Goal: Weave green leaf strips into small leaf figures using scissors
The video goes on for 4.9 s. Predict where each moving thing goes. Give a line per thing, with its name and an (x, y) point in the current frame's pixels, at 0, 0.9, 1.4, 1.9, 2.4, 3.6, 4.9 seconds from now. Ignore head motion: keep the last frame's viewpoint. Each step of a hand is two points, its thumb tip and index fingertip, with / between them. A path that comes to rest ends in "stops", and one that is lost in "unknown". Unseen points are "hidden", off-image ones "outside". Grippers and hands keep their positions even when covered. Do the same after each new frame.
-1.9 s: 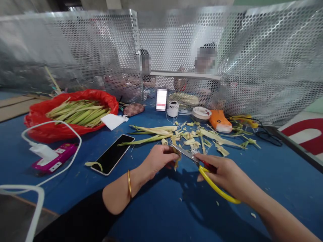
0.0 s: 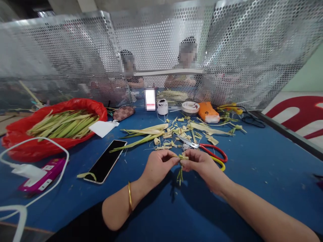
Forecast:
small woven leaf figure: (181, 165) (180, 167) (180, 171) (180, 164) (177, 163) (176, 161) (177, 165)
left hand: (180, 159)/(180, 161) (179, 160)/(178, 164) (180, 163)/(180, 166) (184, 161)/(182, 160) (184, 161)/(179, 160) (178, 154)/(176, 155) (180, 157)/(176, 160)
right hand: (180, 161)/(183, 160) (179, 165)/(181, 162) (180, 162)/(183, 165) (181, 156)/(183, 158) (179, 158)/(181, 156) (180, 154)/(182, 158) (173, 168)/(175, 177)

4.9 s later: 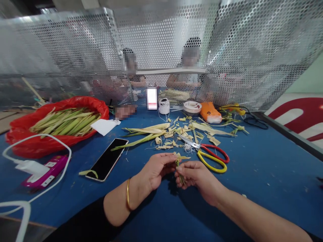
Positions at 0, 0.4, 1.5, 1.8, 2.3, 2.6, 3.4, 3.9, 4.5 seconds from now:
small woven leaf figure: (179, 165) (174, 157) (174, 158) (174, 157) (172, 155) (175, 158) (173, 156) (180, 165) (183, 167)
left hand: (182, 156)/(178, 159) (174, 149)/(171, 150) (180, 159)/(176, 157) (181, 158)/(177, 157) (179, 157)/(175, 155) (182, 161)/(176, 156) (181, 160)/(177, 156) (187, 171)/(185, 167) (188, 170)/(186, 173)
right hand: (175, 167)/(176, 176) (177, 163)/(179, 168) (181, 167)/(181, 172) (183, 165)/(184, 170) (176, 162)/(180, 170) (175, 169)/(182, 175) (185, 154)/(188, 167) (180, 161)/(182, 151) (183, 161)/(184, 156)

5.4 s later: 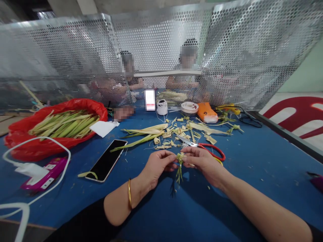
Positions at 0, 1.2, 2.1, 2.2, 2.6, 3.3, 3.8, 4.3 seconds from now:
small woven leaf figure: (180, 163) (179, 160) (176, 171) (176, 171) (176, 171) (175, 163) (169, 155) (162, 150)
left hand: (178, 155)/(176, 158) (177, 154)/(177, 155) (179, 160)/(178, 162) (179, 160)/(178, 163) (178, 160)/(178, 163) (178, 155)/(178, 158) (169, 149)/(169, 150) (161, 144)/(161, 144)
right hand: (181, 157)/(181, 151) (182, 156)/(183, 157) (177, 160)/(179, 162) (177, 160)/(179, 162) (176, 160)/(179, 163) (179, 155)/(182, 159) (213, 156)/(202, 146) (206, 151)/(199, 142)

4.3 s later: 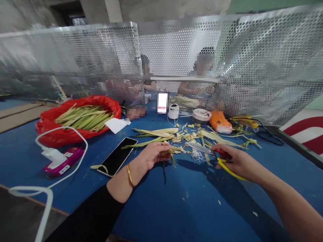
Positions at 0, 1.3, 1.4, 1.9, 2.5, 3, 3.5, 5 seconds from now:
scissors with red and yellow handles: (216, 155) (208, 163) (208, 163) (206, 162) (206, 161) (208, 162) (211, 163) (204, 165)
small woven leaf figure: (172, 153) (173, 154) (173, 154) (172, 152) (172, 152) (172, 151) (169, 139) (171, 139)
left hand: (172, 147)/(171, 147) (174, 149)/(173, 149) (174, 149)/(173, 149) (172, 145)/(170, 147) (172, 146)/(172, 147) (172, 145)/(172, 144) (166, 138)/(167, 137) (169, 141)/(168, 136)
right hand: (219, 162)/(211, 151) (210, 169)/(201, 157) (211, 169)/(202, 157) (209, 169)/(202, 155) (209, 167)/(201, 155) (209, 171)/(202, 156) (208, 171)/(203, 157) (200, 173)/(193, 164)

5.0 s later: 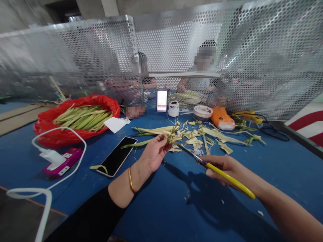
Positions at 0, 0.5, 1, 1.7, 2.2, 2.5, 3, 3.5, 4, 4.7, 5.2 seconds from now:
scissors with red and yellow handles: (206, 164) (206, 164) (205, 165) (205, 164) (204, 165) (204, 164) (203, 164) (204, 175) (194, 181) stops
small woven leaf figure: (171, 138) (171, 136) (169, 136) (171, 136) (171, 136) (171, 137) (171, 136) (168, 136) (180, 156) (191, 166) (191, 164)
left hand: (168, 139)/(168, 135) (168, 138)/(168, 134) (166, 136)/(165, 133) (168, 137)/(167, 133) (169, 138)/(168, 135) (169, 138)/(168, 135) (169, 138)/(169, 135) (167, 137)/(165, 134) (182, 152)/(182, 149) (188, 152)/(186, 158) (191, 160)/(187, 163)
right hand: (202, 172)/(194, 163) (202, 173)/(196, 169) (204, 178)/(196, 170) (205, 175)/(199, 173) (201, 173)/(197, 171) (200, 173)/(194, 168) (200, 173)/(193, 167) (205, 188)/(197, 175) (203, 169)/(205, 173) (196, 163)/(198, 169) (196, 163)/(198, 166)

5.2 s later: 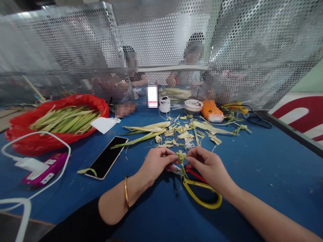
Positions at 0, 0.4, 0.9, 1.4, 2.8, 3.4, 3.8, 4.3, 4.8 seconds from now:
scissors with red and yellow handles: (186, 175) (186, 175) (186, 175) (186, 175) (186, 175) (183, 175) (200, 155) (223, 164) (223, 164)
small woven leaf figure: (181, 159) (181, 159) (182, 163) (183, 167) hidden hidden hidden hidden hidden
long green leaf strips: (128, 141) (128, 141) (128, 141) (128, 141) (128, 141) (138, 138) (151, 133) (178, 141) (181, 137)
left hand: (180, 155)/(177, 158) (180, 155)/(178, 156) (185, 157)/(180, 159) (190, 165)/(183, 163) (167, 144)/(167, 145) (148, 141)/(149, 139) (154, 141)/(152, 139) (176, 147)/(174, 149) (150, 132)/(156, 128)
right hand: (186, 158)/(188, 160) (184, 159)/(186, 161) (185, 161)/(187, 164) (185, 165)/(188, 170) (215, 115)/(214, 117) (198, 183)/(185, 173) (210, 163)/(200, 151) (184, 136)/(183, 140) (197, 133)/(197, 136)

